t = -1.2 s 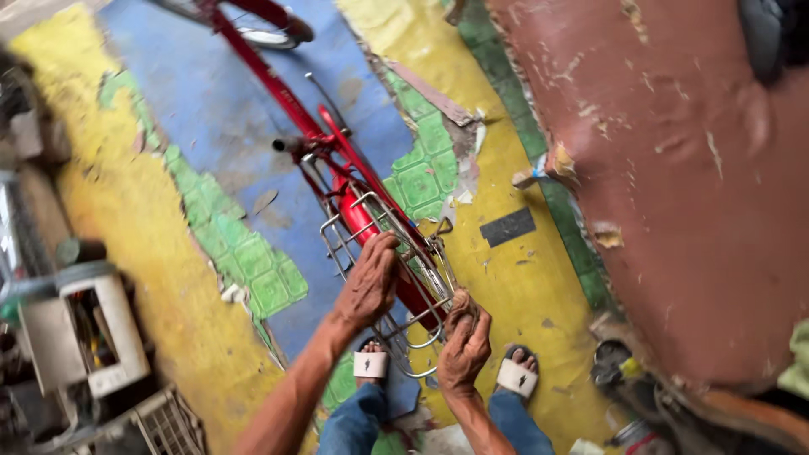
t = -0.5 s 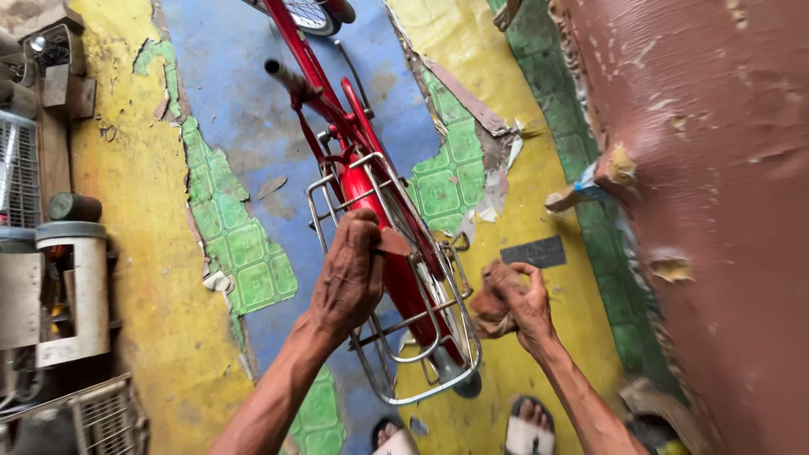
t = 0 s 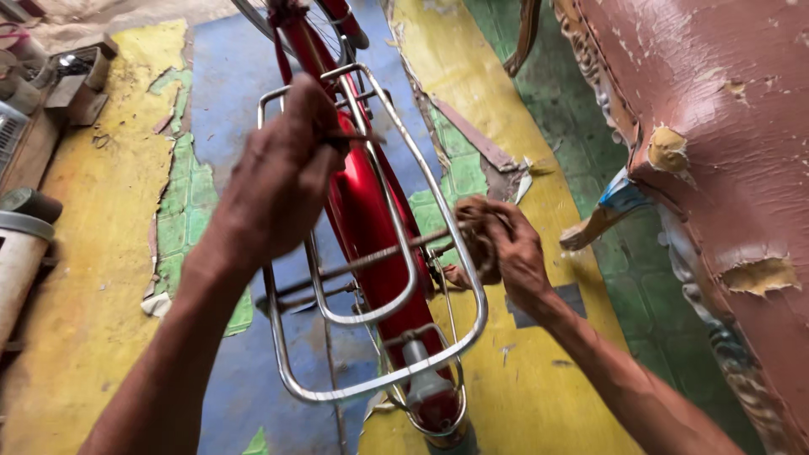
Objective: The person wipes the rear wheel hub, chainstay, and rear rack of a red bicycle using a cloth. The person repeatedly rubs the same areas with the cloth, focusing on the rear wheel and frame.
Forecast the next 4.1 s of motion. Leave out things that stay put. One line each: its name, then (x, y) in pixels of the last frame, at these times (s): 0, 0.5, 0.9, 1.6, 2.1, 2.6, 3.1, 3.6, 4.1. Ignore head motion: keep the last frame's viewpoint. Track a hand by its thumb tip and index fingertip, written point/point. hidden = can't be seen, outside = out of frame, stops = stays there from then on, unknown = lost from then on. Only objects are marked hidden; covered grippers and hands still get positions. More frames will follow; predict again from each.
brown wiping cloth: (477, 238) (417, 226) (423, 234) (426, 236) (447, 243) (467, 249) (462, 233) (461, 244) (461, 255)
right hand: (490, 221)/(482, 208) (410, 220)/(382, 209) (413, 230)/(389, 218) (416, 234)/(402, 229) (388, 229)/(377, 221) (409, 237)/(410, 236) (406, 225)/(405, 231) (390, 231)/(376, 217) (416, 252)/(434, 249)

